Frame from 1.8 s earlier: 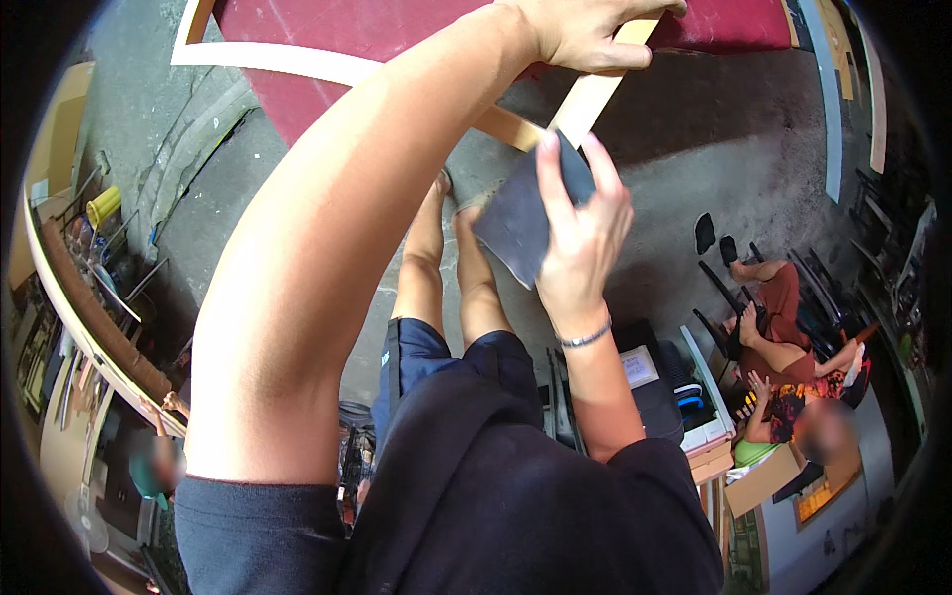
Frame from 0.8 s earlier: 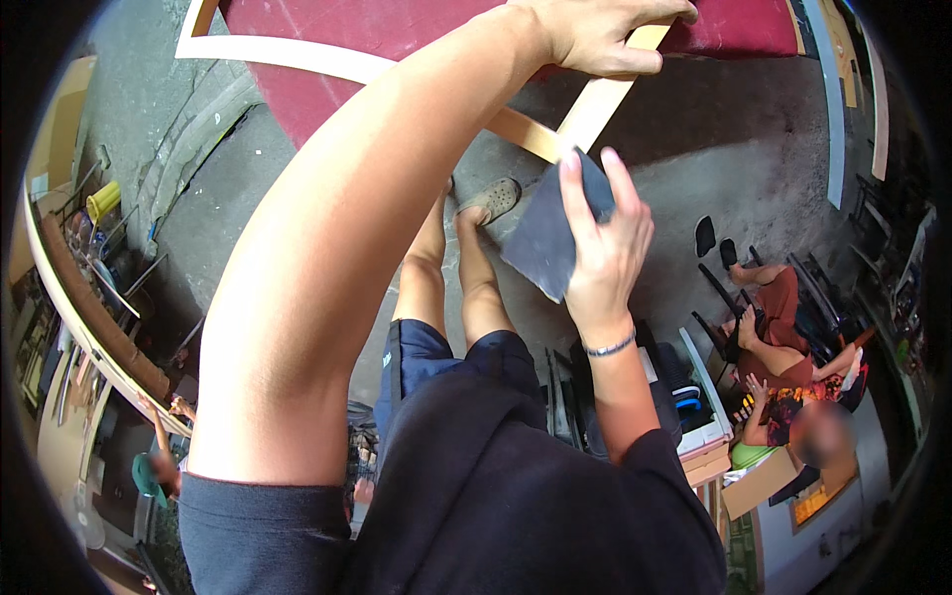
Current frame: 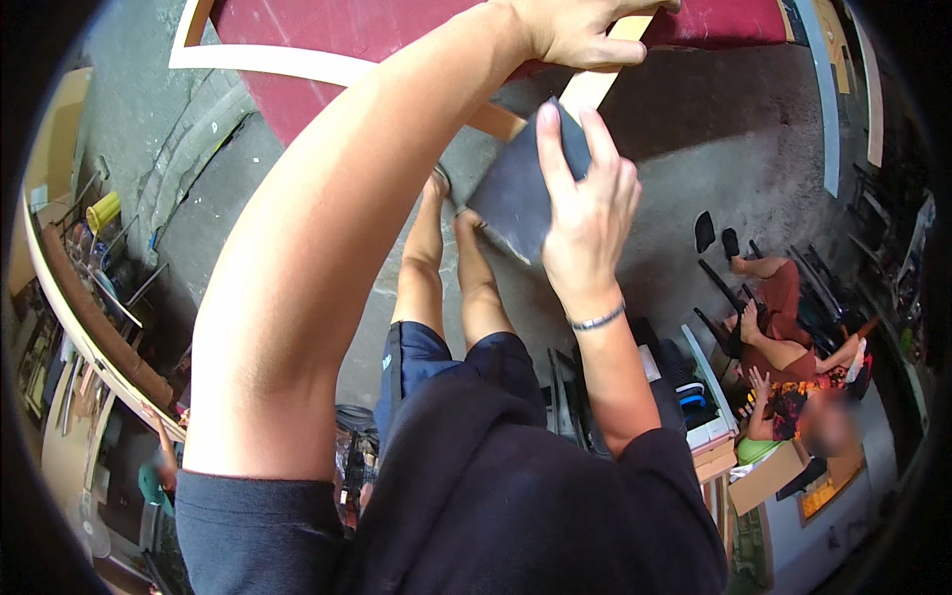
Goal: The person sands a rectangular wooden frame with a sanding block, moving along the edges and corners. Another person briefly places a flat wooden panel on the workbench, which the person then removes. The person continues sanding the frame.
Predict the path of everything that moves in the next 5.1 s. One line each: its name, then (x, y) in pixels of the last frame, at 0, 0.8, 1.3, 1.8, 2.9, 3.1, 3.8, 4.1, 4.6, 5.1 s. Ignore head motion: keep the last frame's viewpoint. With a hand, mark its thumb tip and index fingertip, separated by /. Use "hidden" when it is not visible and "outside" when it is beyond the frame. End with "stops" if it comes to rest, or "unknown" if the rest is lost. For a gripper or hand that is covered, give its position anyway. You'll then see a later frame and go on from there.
dark gray sanding block: (524, 184) (639, 274) (631, 284) (644, 278) (542, 182) (541, 172) (546, 214) (543, 212) (542, 211) (534, 183)
left hand: (635, 54)/(677, 2) (531, 174)/(536, 121) (546, 260)/(586, 211) (524, 205)/(569, 142) (634, 71)/(660, 14) stops
right hand: (560, 178)/(545, 117) (626, 260)/(629, 231) (617, 270)/(618, 247) (631, 258)/(627, 225) (551, 198)/(551, 133) (539, 191)/(545, 121) (551, 215)/(557, 158) (555, 214)/(554, 154) (557, 216)/(553, 154) (550, 193)/(548, 132)

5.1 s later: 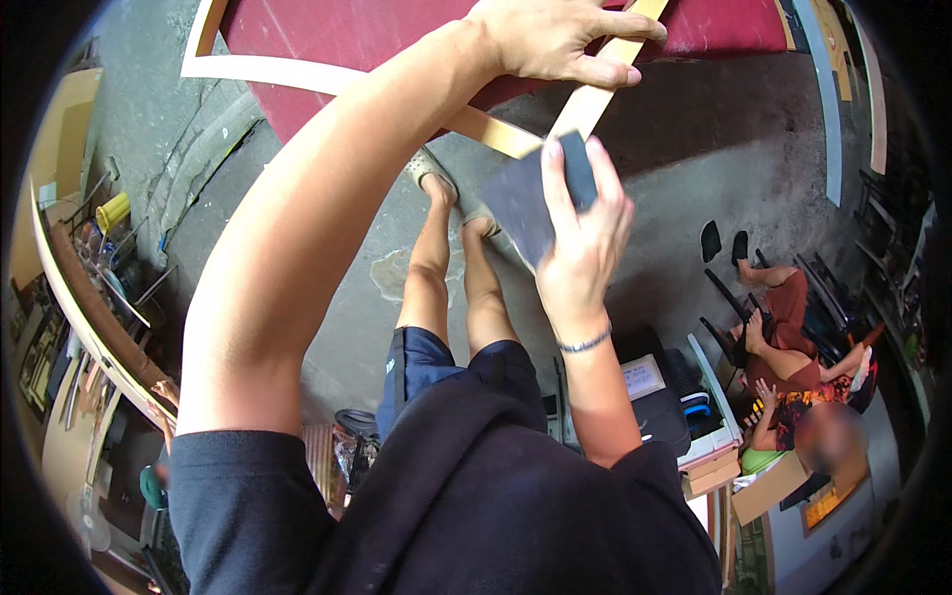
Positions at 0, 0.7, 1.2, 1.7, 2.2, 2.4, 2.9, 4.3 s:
dark gray sanding block: (535, 198) (532, 202) (566, 253) (649, 272) (621, 190) (553, 160) (552, 245) (582, 152)
rectangular wooden frame: (416, 22) (416, 25) (423, 27) (420, 24) (420, 24) (420, 24) (420, 24) outside
left hand: (630, 87)/(660, 31) (631, 84)/(664, 29) (615, 64)/(648, 2) (561, 236)/(574, 163) (526, 306)/(525, 280) (503, 317)/(486, 294) (605, 540)/(608, 527) (565, 131)/(664, 107)
right hand: (552, 207)/(549, 148) (559, 214)/(548, 149) (580, 269)/(578, 217) (642, 276)/(624, 261) (609, 217)/(641, 159) (544, 187)/(534, 125) (529, 263)/(539, 218) (565, 151)/(591, 151)

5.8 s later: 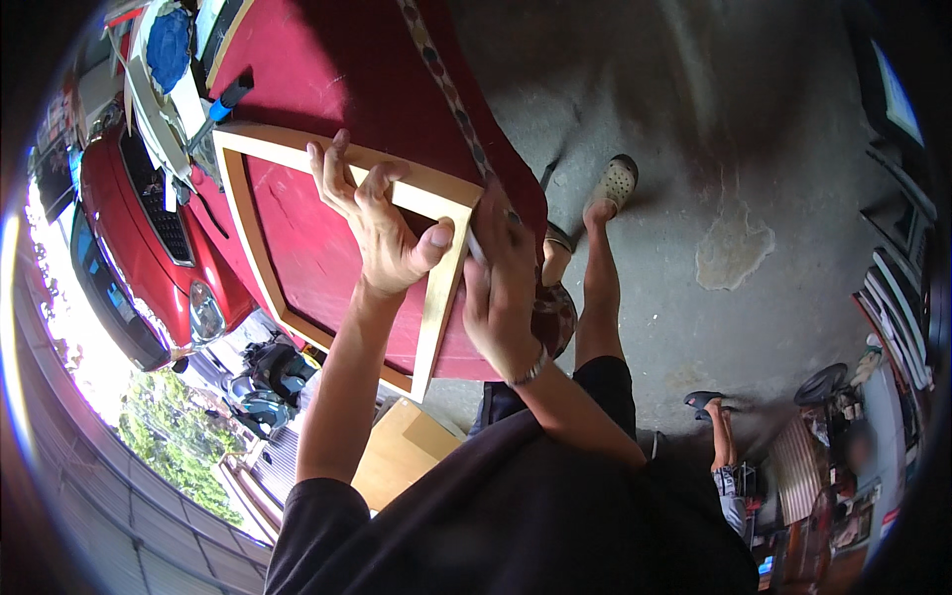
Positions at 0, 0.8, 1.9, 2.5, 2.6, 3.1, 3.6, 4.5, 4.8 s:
dark gray sanding block: (476, 242) (459, 201) (470, 185) (450, 199) (496, 226) (500, 204) (472, 211) (503, 211) (558, 214)
left hand: (461, 225)/(396, 160) (477, 260)/(405, 156) (483, 257)/(414, 163) (483, 263)/(417, 168) (484, 262)/(409, 167) (479, 261)/(412, 168) (480, 262)/(411, 165) (479, 256)/(413, 172) (469, 252)/(397, 170)
right hand: (463, 253)/(479, 193) (486, 222)/(455, 181) (497, 212)/(465, 180) (480, 219)/(449, 187) (483, 219)/(452, 186) (511, 215)/(475, 186) (488, 220)/(451, 191) (503, 213)/(467, 181) (559, 236)/(535, 200)

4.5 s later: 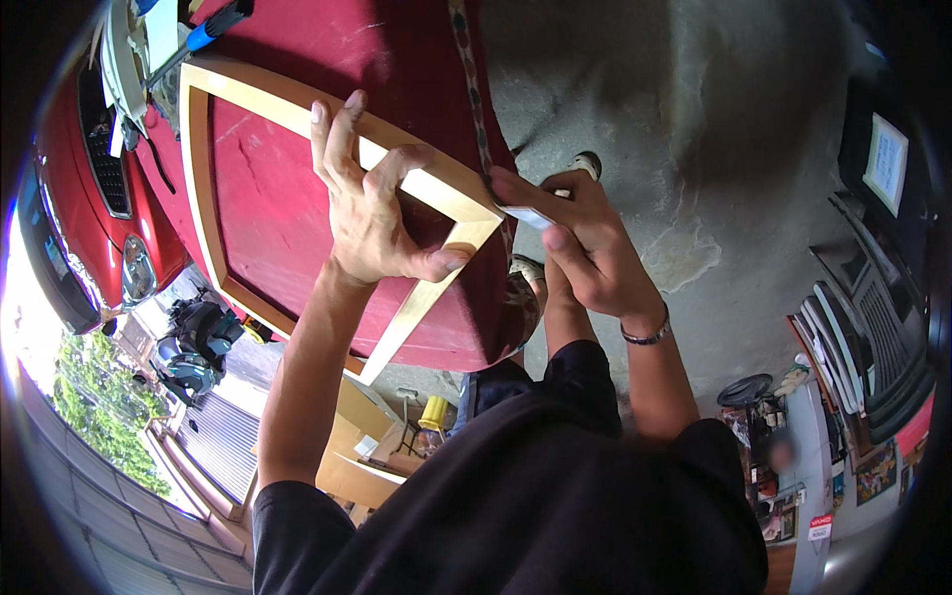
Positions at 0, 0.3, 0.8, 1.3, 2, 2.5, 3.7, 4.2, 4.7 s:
dark gray sanding block: (524, 214) (567, 222) (507, 195) (522, 186) (577, 97) (656, 186) (518, 192) (527, 171) (477, 162)
right hand: (523, 216)/(489, 174) (566, 245)/(546, 203) (491, 233)/(518, 156) (502, 213)/(521, 152) (560, 136)/(538, 137) (677, 194)/(631, 181) (526, 201)/(491, 157) (541, 181)/(498, 139) (501, 187)/(461, 147)

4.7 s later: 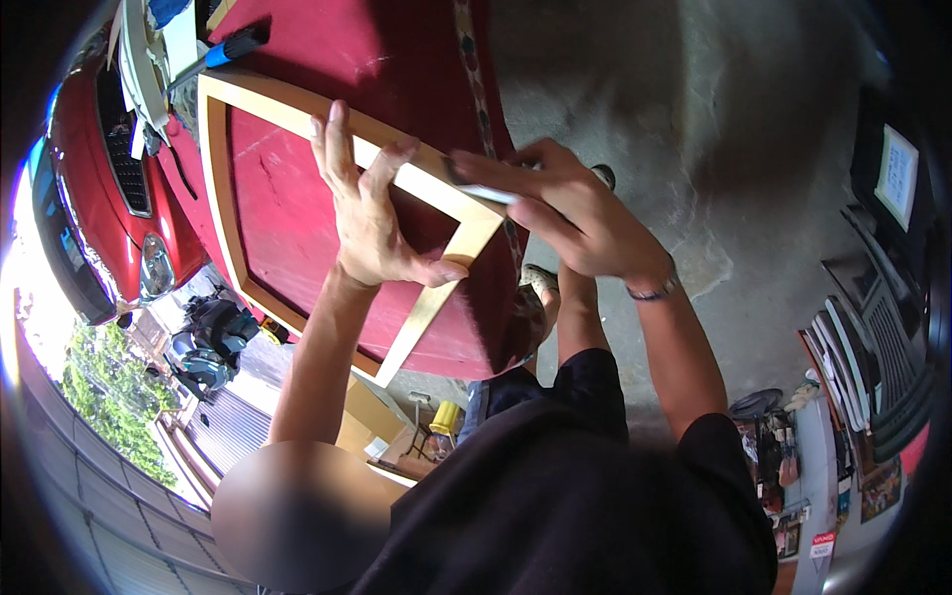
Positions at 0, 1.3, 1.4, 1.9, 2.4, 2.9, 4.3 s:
dark gray sanding block: (485, 190) (520, 219) (469, 180) (514, 190) (503, 220) (514, 182) (726, 237)
rectangular wooden frame: (336, 220) (334, 224) (337, 221) (337, 226) (339, 231) (335, 233) (338, 239)
left hand: (477, 272)/(409, 136) (477, 262)/(407, 132) (478, 262)/(408, 130) (478, 259)/(406, 131) (475, 254)/(404, 133) (472, 251)/(402, 129) (582, 297)/(552, 192)
right hand: (507, 214)/(470, 176) (521, 224)/(483, 186) (508, 211)/(470, 172) (527, 206)/(487, 172) (488, 253)/(516, 187) (490, 237)/(518, 173) (713, 254)/(724, 204)

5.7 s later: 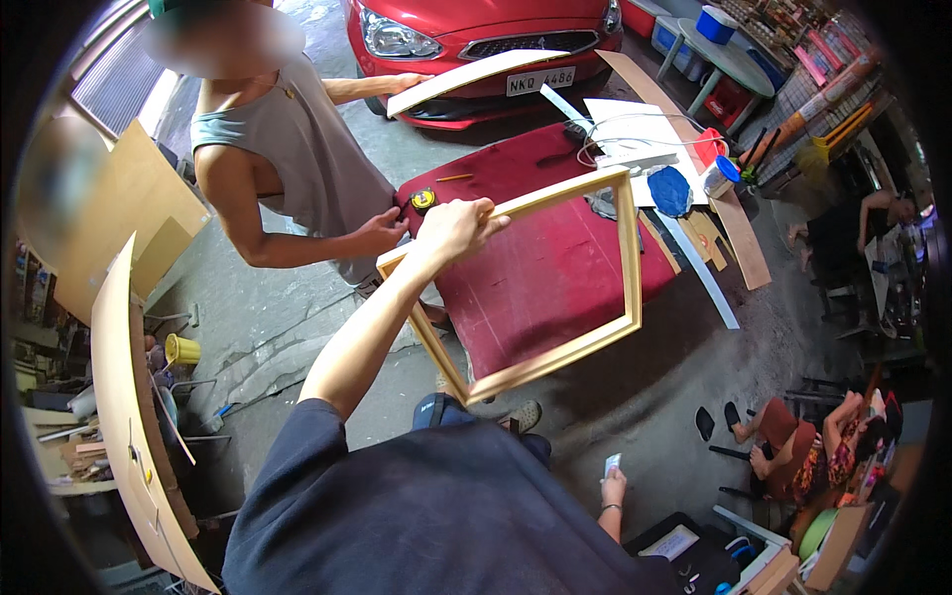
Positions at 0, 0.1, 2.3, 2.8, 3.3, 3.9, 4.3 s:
dark gray sanding block: (613, 466) (620, 461) (647, 439) (639, 437) (629, 431) (623, 461) (626, 459)
right hand: (615, 466)/(610, 468) (622, 462)/(617, 463) (648, 440)/(643, 440) (641, 436)/(636, 436) (630, 431)/(627, 430) (624, 460)/(620, 460) (626, 457)/(623, 456)

